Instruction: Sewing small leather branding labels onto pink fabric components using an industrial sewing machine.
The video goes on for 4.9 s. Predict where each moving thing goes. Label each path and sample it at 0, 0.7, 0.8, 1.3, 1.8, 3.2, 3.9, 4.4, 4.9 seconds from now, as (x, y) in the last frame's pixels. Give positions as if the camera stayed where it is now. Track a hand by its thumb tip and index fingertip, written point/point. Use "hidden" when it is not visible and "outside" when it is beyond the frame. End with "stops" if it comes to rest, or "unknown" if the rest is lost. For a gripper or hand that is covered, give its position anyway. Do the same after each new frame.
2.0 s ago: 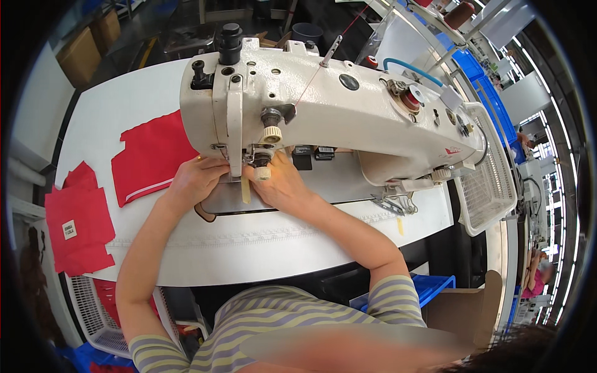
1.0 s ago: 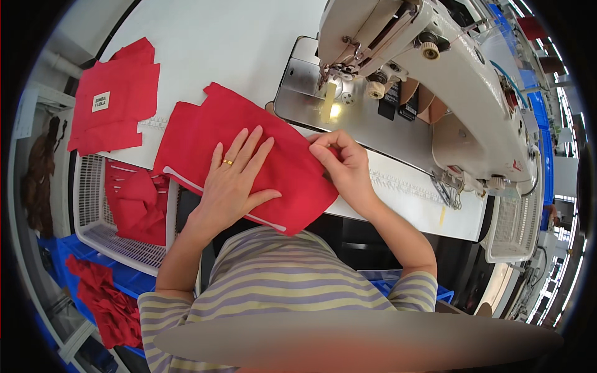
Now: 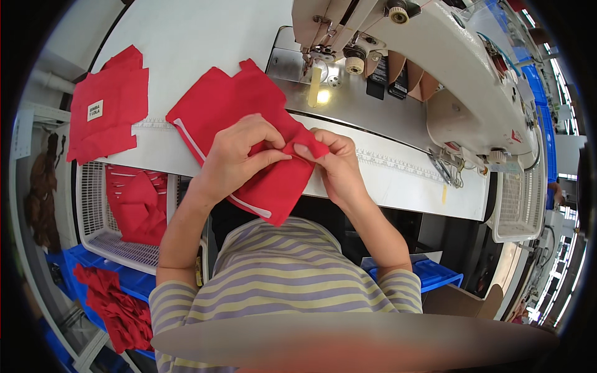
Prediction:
red fabric pouch with white trim: (244, 135) (241, 134) (240, 134) (245, 138) (244, 140) (233, 166) (239, 162) (233, 161) (225, 168)
left hand: (279, 154)/(273, 143) (277, 148)/(283, 139) (273, 145)/(281, 137) (251, 127)/(256, 123) (255, 127)/(261, 124) (250, 130)/(245, 126) (248, 114)/(247, 116) (245, 113)/(246, 114) (228, 116)/(231, 116)
right hand: (303, 146)/(300, 145) (290, 154)/(285, 144) (293, 148)/(286, 139) (303, 155)/(319, 137) (285, 165)/(296, 140) (286, 162)/(284, 143) (307, 141)/(304, 133) (299, 147)/(300, 145) (295, 148)/(290, 145)

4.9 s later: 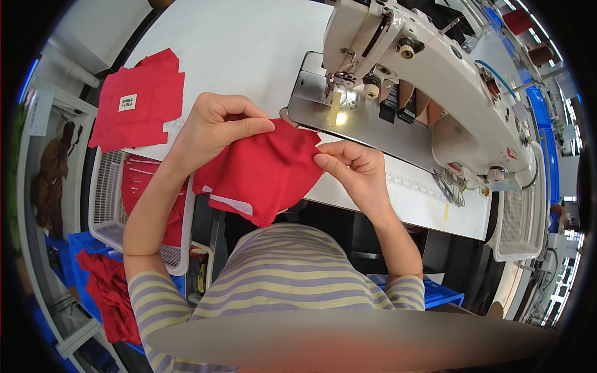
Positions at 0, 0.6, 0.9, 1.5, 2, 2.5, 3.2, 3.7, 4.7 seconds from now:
red fabric pouch with white trim: (257, 168) (160, 126) (228, 101) (270, 98) (273, 92) (271, 85) (281, 60) (270, 63) (283, 118)
left hand: (265, 123)/(266, 124) (176, 81)/(176, 87) (275, 99)/(277, 98) (318, 92)/(314, 89) (323, 88)/(327, 74) (299, 125)/(311, 117) (295, 56)/(302, 57) (248, 29)/(242, 35) (308, 160)/(306, 142)
right hand: (318, 156)/(313, 155) (221, 157)/(208, 138) (283, 152)/(278, 134) (326, 142)/(323, 128) (328, 134)/(325, 122) (335, 136)/(327, 123) (348, 126)/(342, 108) (344, 134)/(340, 120) (320, 140)/(317, 145)

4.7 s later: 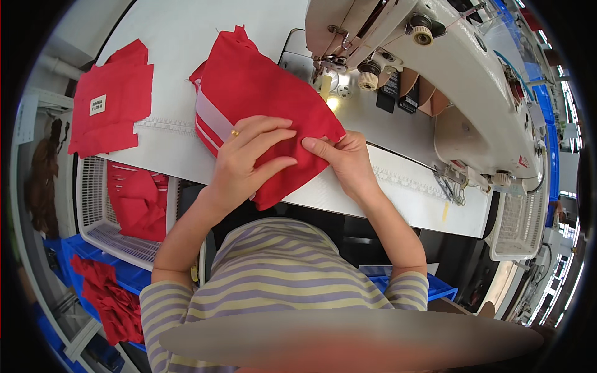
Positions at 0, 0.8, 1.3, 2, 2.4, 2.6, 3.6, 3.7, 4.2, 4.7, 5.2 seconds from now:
red fabric pouch with white trim: (261, 112) (256, 125) (258, 136) (257, 139) (255, 145) (255, 145) (228, 101) (240, 103) (254, 91) (259, 85) (252, 74)
left hand: (292, 161)/(288, 140) (269, 140)/(279, 123) (268, 134)/(272, 122) (262, 123)/(260, 119) (256, 142)/(253, 138) (256, 141)/(255, 138) (278, 89)/(280, 86) (292, 87)/(292, 85) (309, 79)/(308, 70) (313, 75)/(318, 54) (292, 116)/(301, 103)
right hand: (306, 137)/(302, 142) (298, 162)/(313, 133) (306, 157)/(314, 153) (305, 157)/(304, 152) (316, 160)/(313, 153) (317, 161)/(313, 154) (287, 148)/(281, 128) (301, 146)/(297, 128) (313, 137)/(309, 118) (316, 127)/(313, 111) (318, 128)/(313, 115)

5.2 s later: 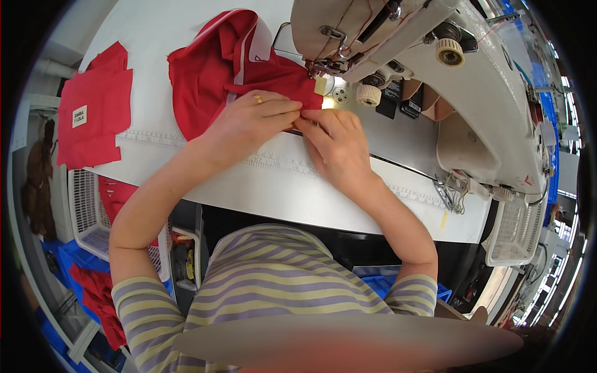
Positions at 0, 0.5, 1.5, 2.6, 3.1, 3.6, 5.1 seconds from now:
red fabric pouch with white trim: (235, 76) (236, 53) (225, 26) (187, 115) (202, 151) (120, 331) hidden
left hand: (281, 123)/(291, 108) (291, 95)/(299, 86) (265, 60)/(269, 46) (134, 110)/(138, 100) (206, 206)/(205, 172) (127, 313)/(125, 312) (159, 129)/(157, 133)
right hand: (310, 135)/(304, 122) (327, 111)/(315, 99) (330, 113)/(321, 93) (238, 115)/(239, 111) (309, 133)/(306, 130) (285, 162)/(282, 154) (303, 137)/(295, 137)

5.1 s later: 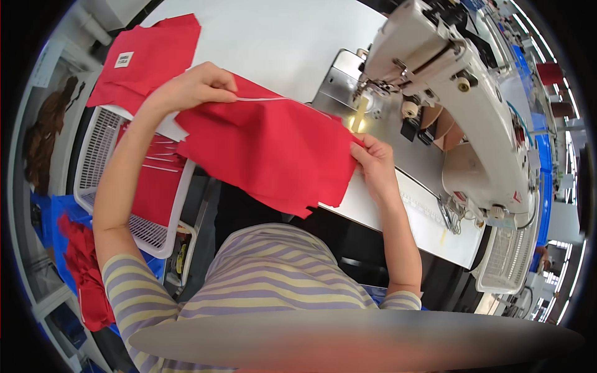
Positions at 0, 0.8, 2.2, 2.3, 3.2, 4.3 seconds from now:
flat red fabric panel with white strip: (271, 149) (280, 146) (292, 149) (292, 149) (296, 148) (298, 149)
left hand: (231, 98)/(226, 102) (325, 114)/(320, 109) (353, 141)/(352, 136) (355, 142)/(350, 137) (359, 144)/(352, 141) (355, 137)/(352, 137)
right hand: (348, 141)/(341, 141) (345, 153)/(343, 157) (360, 154)/(354, 146) (359, 153)/(354, 147) (360, 153)/(353, 147) (358, 155)/(351, 155)

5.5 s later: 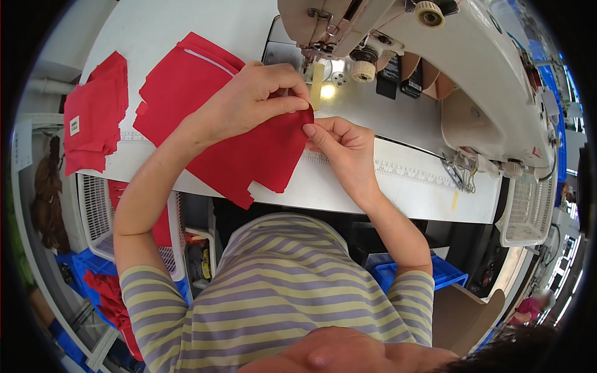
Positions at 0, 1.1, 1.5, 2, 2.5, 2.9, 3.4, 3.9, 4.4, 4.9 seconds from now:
flat red fabric panel with white strip: (224, 119) (226, 107) (227, 107) (227, 101) (228, 100) (228, 100) (228, 92) (228, 93) (224, 94) (225, 89)
left hand: (301, 103)/(299, 104) (299, 82)/(295, 79) (296, 80)/(294, 77) (294, 60)/(288, 63) (296, 59)/(293, 57) (301, 64)/(292, 59) (298, 64)/(294, 51) (284, 78)/(285, 71) (292, 86)/(297, 73) (286, 74)/(294, 63)
right hand: (307, 127)/(299, 127) (313, 113)/(306, 98) (315, 111)/(307, 100) (322, 98)/(310, 86) (322, 92)/(311, 81) (320, 91)/(311, 81) (309, 114)/(303, 100) (312, 117)/(305, 105) (315, 111)/(306, 100) (379, 102)/(378, 91)

